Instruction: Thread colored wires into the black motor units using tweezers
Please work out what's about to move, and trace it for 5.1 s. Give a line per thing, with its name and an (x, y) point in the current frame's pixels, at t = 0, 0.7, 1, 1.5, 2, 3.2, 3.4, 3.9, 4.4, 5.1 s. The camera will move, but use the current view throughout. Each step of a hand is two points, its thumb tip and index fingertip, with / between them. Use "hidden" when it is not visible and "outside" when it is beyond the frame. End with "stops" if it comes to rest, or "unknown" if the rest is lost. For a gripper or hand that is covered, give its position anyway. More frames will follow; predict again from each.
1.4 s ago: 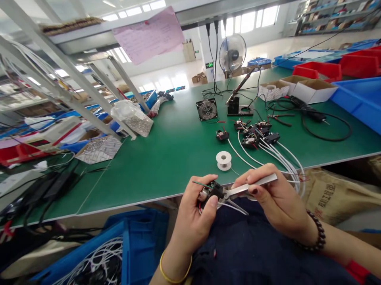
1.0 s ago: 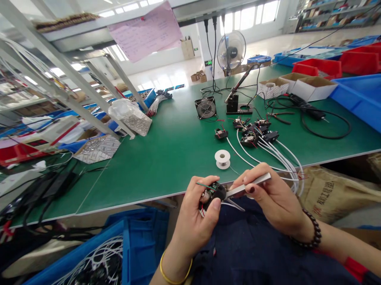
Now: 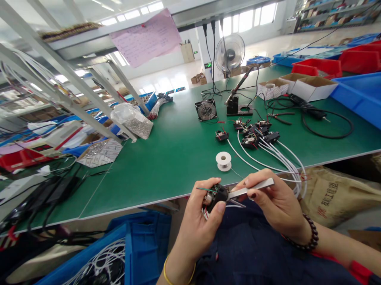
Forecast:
flat silver wrench: (251, 188) (284, 167) (302, 169) (322, 162) (313, 155) (274, 177) (274, 178) (275, 176) (323, 159) (354, 150)
black motor unit with white cable: (216, 196) (212, 151) (228, 137) hidden hidden (232, 134) stops
black motor unit with white cable: (250, 142) (250, 142) (250, 142) (250, 142) (251, 131) (227, 180) (227, 180) (227, 182) (240, 154) hidden
left hand: (219, 200)/(218, 183) (218, 151)/(214, 140) (234, 139)/(232, 133) (254, 143)/(242, 137) (258, 134)/(247, 125) (231, 180)/(233, 169) (231, 182)/(232, 169) (230, 182)/(232, 168) (244, 158)/(244, 145) (270, 140)/(265, 135)
right hand: (247, 192)/(245, 189) (291, 166)/(283, 166) (309, 166)/(300, 167) (333, 158)/(320, 160) (324, 148)/(309, 154) (270, 180)/(269, 178) (270, 180)/(269, 178) (276, 175)/(272, 175) (335, 157)/(321, 158) (369, 148)/(352, 153)

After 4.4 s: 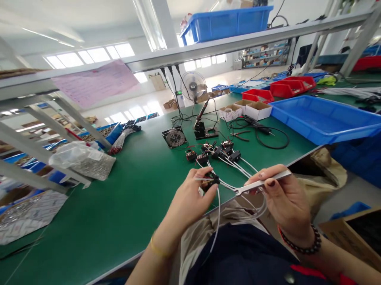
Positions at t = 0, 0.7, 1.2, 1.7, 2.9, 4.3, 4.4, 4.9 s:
flat silver wrench: (263, 182) (290, 162) (287, 169) (300, 167) (219, 207) (214, 208) (214, 207) (218, 208)
black motor unit with white cable: (208, 181) hidden hidden (217, 166) stops
black motor unit with white cable: (235, 156) (235, 156) (236, 157) (251, 199) (190, 227) (189, 233) (189, 233) (191, 231)
left hand: (212, 185)/(212, 171) (236, 159)/(232, 155) (229, 163)/(241, 152) (246, 216)/(258, 183) (193, 230)/(197, 207) (194, 237)/(198, 215) (195, 236)/(198, 214) (195, 233)/(199, 214)
right hand: (268, 179)/(261, 181) (296, 160)/(291, 164) (288, 165)/(284, 170) (299, 163)/(299, 168) (217, 210)/(215, 211) (213, 204)/(214, 210) (213, 203)/(215, 210) (215, 206)/(215, 211)

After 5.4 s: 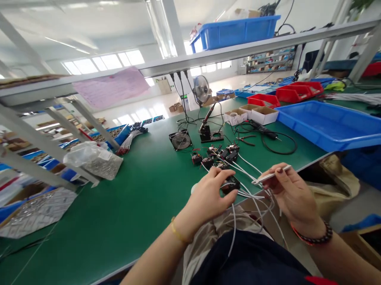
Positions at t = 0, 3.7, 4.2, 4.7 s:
flat silver wrench: (271, 175) (275, 157) stops
black motor unit with white cable: (229, 184) (244, 161) stops
right hand: (277, 169)/(273, 173) (274, 150)/(275, 156) stops

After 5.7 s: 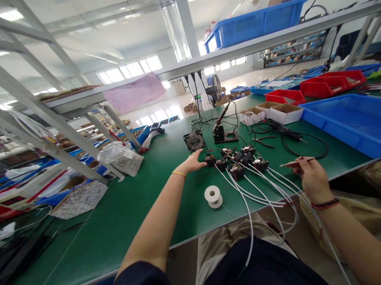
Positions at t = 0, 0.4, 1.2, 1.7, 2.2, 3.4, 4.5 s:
flat silver wrench: (296, 162) (299, 161) (265, 222) (260, 227) (259, 230) (254, 220) (293, 186)
black motor unit with red wires: (210, 160) (202, 159) (222, 215) (222, 215) (221, 217) (220, 219) hidden
left hand: (206, 147)/(204, 147) (207, 152)/(204, 152) (224, 219)/(225, 200) (223, 220)/(222, 200) (221, 222)/(220, 203) (223, 225)/(222, 206) (177, 169)/(171, 167)
right hand: (295, 153)/(297, 161) (299, 152)/(302, 160) (260, 227)/(258, 222) (254, 233)/(252, 228) (254, 234)/(252, 229) (252, 225)/(248, 223) (297, 181)/(292, 184)

